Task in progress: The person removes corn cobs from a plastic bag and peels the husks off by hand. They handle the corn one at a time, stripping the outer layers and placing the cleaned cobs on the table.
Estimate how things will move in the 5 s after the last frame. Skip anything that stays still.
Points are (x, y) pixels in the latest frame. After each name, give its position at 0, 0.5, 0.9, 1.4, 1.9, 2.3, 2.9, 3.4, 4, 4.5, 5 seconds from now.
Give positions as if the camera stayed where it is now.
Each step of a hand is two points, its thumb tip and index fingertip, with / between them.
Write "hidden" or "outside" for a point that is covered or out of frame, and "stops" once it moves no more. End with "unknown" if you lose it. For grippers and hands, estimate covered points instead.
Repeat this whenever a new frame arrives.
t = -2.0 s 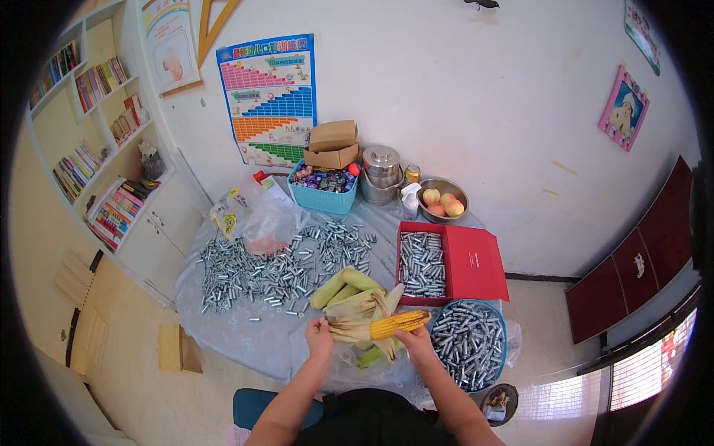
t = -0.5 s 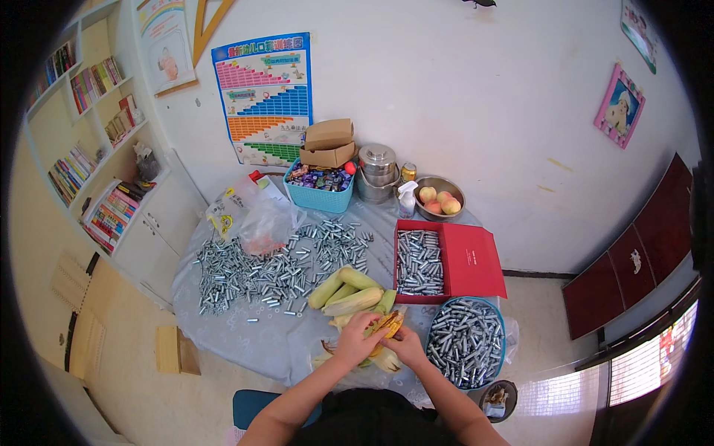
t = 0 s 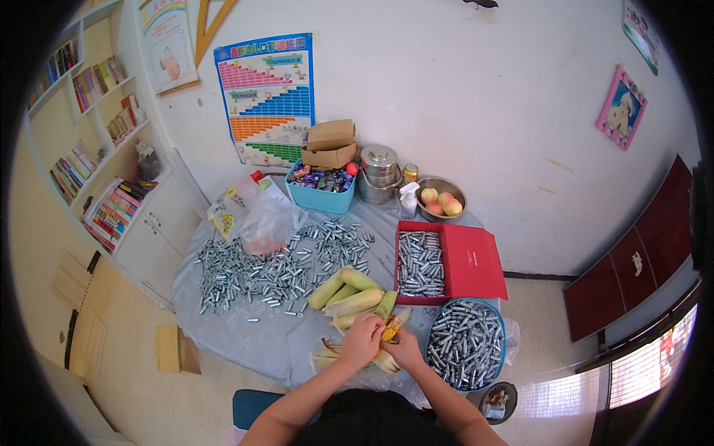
yellow corn cob: (389, 330) (387, 327) (386, 329) (394, 330) (397, 329) (399, 329) (399, 327) (395, 326) (366, 310) (347, 308) (354, 313)
pale corn husk bunch: (377, 358) (377, 357) (378, 357) (378, 350) (364, 334) (376, 334) (365, 335) (364, 354) (376, 355) (363, 345) (387, 338)
left hand: (381, 328)/(380, 324) (382, 329)/(377, 322) (376, 325)/(373, 321) (383, 331)/(381, 323) (347, 332)/(344, 331) (375, 337)/(375, 326) (355, 331)/(352, 327) (387, 345)/(379, 326) (371, 329)/(372, 319) (358, 324)/(357, 312) (366, 328)/(365, 315)
right hand: (379, 343)/(385, 331) (380, 342)/(385, 330) (378, 340)/(383, 328) (386, 345)/(387, 329) (398, 337)/(399, 320) (398, 339)/(398, 318) (400, 334)/(402, 314) (394, 332)/(395, 317) (379, 338)/(383, 320) stops

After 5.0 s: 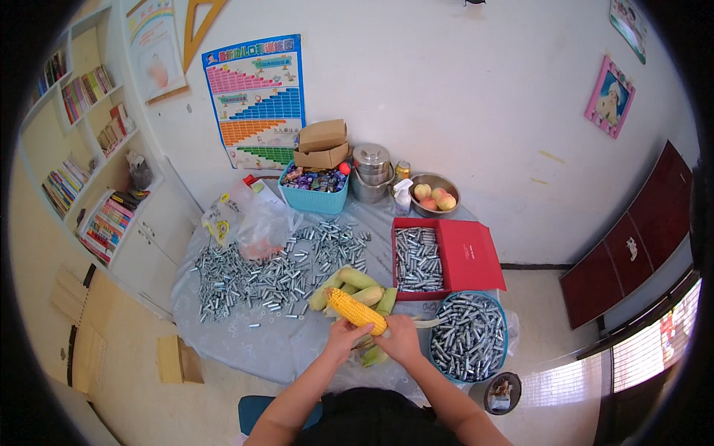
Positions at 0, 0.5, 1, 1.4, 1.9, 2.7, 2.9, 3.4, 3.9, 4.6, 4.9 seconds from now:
yellow corn cob: (356, 312) (349, 324) (342, 333) (345, 334) (347, 335) (338, 328) (338, 327) (335, 327) (337, 322) (317, 318) (315, 319)
pale corn husk bunch: (390, 334) (397, 350) (402, 342) (411, 336) (421, 325) (406, 347) (406, 348) (424, 318) (424, 305) (409, 304) (385, 342)
left hand: (369, 326)/(366, 313) (367, 339)/(368, 321) (363, 345)/(362, 333) (362, 350)/(365, 333) (357, 354)/(368, 338) (367, 333)/(367, 321) (364, 333)/(364, 322) (360, 340)/(361, 329) (357, 339)/(359, 328) (333, 311)/(329, 302) (326, 305)/(321, 298)
right hand: (376, 335)/(382, 322) (379, 341)/(387, 336) (376, 340)/(379, 336) (378, 340)/(381, 337) (379, 342)/(383, 338) (374, 330)/(374, 324) (372, 331)/(372, 329) (374, 336)/(377, 334) (376, 335)/(378, 333) (390, 318)/(387, 317) (369, 362)/(360, 350)

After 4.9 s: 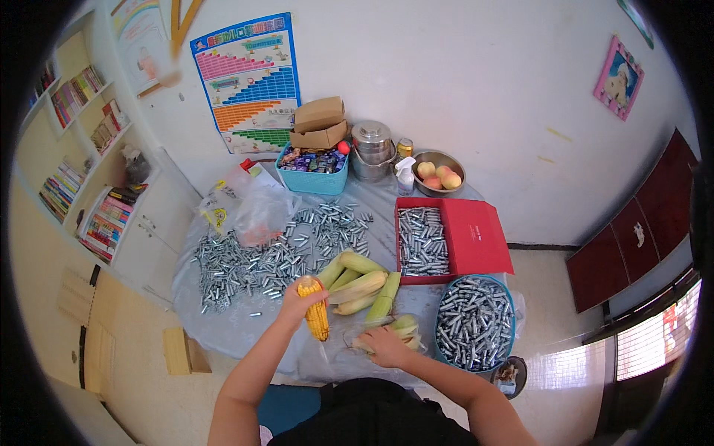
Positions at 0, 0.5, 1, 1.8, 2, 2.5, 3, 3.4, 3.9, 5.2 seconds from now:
yellow corn cob: (315, 309) (331, 317) (347, 328) (349, 323) (348, 321) (347, 324) (352, 316) (348, 317) (330, 317) (368, 347)
left hand: (325, 293)/(320, 286) (329, 291)/(330, 291) (325, 285)/(351, 300) (321, 281)/(349, 294) (321, 280)/(350, 292) (317, 283)/(346, 294) (336, 287)/(351, 293) (318, 283)/(334, 288) (295, 285)/(313, 292) (343, 309)/(359, 310)
right hand: (372, 350)/(364, 338) (342, 344)/(354, 332) (378, 300)/(383, 306) (375, 324)/(380, 323) (361, 342)/(372, 339) (405, 309)/(403, 314) (360, 334)/(360, 320) (410, 308)/(412, 305) (398, 344)/(393, 335) (394, 329)/(392, 314)

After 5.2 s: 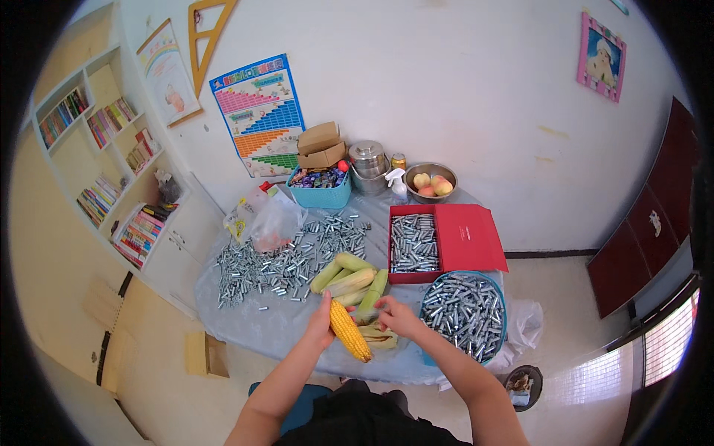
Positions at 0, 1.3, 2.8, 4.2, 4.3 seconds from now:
yellow corn cob: (349, 331) (341, 313) (343, 313) (330, 308) (329, 308)
left hand: (325, 292)/(344, 298) (310, 293)/(326, 296) (326, 314)/(339, 324) (311, 309)/(333, 326) (311, 309)/(333, 325)
right hand: (375, 317)/(376, 305) (346, 320)/(351, 308) (396, 290)/(387, 297) (368, 299)/(365, 304) (361, 303)/(359, 306)

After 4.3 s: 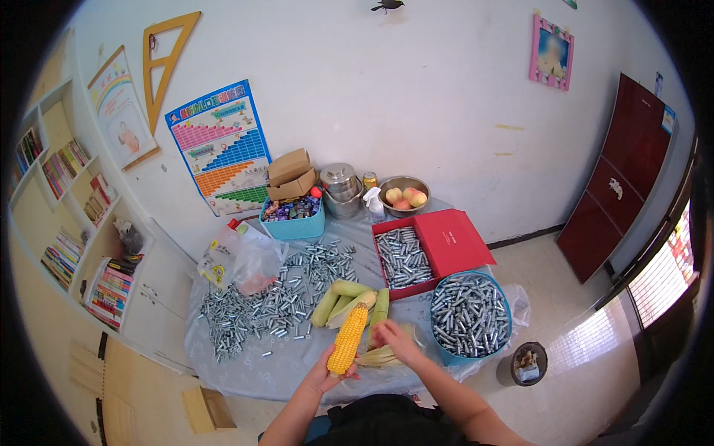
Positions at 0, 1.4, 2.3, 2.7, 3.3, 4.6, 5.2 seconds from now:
yellow corn cob: (348, 339) (357, 339) (358, 343) (355, 348) (320, 333) (296, 339) (358, 335)
left hand: (331, 344)/(356, 355) (356, 357)/(339, 339) (357, 360)/(344, 341) (355, 361)/(343, 341) (321, 349)/(302, 336) (298, 352)/(286, 348) (356, 350)/(337, 336)
right hand: (379, 326)/(376, 330) (387, 326)/(386, 315) (382, 334)/(380, 328) (375, 337)/(374, 330) (396, 325)/(397, 324) (403, 350)/(405, 339) (366, 330)/(363, 332)

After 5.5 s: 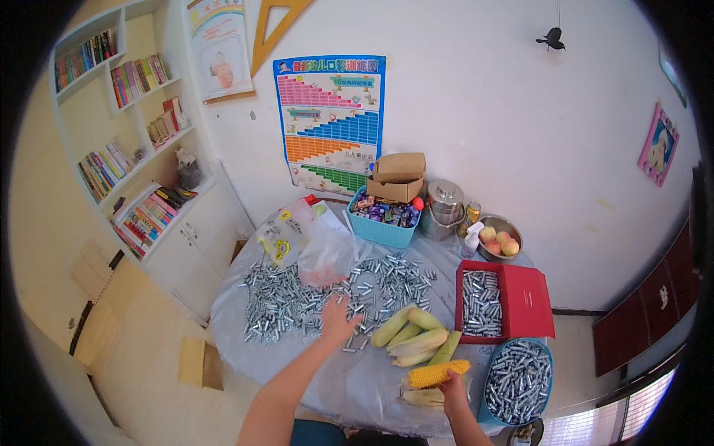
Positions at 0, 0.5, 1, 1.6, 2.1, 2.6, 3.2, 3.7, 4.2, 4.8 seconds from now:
yellow corn cob: (438, 374) (446, 388) (401, 372) (408, 376) (377, 382) (329, 370) (330, 366) (320, 363) stops
plastic bag with red print: (327, 256) (340, 262) (354, 336) (341, 365) (329, 373) (321, 367) stops
left hand: (362, 317)/(347, 295) (333, 282)/(328, 275) (323, 340)/(332, 335) (292, 362)/(284, 352) (294, 382)/(289, 383) (313, 392)/(296, 378) (337, 383)/(320, 377) (320, 374)/(304, 363) (376, 395)/(378, 386) (394, 387)/(390, 385)
right hand: (449, 373)/(445, 370) (455, 389)/(456, 381) (407, 368)/(398, 363) (413, 373)/(405, 367) (379, 378)/(377, 377) (331, 365)/(335, 360) (352, 372)/(350, 365) (417, 374)/(415, 365) (443, 383)/(443, 377) (447, 404)/(444, 399)

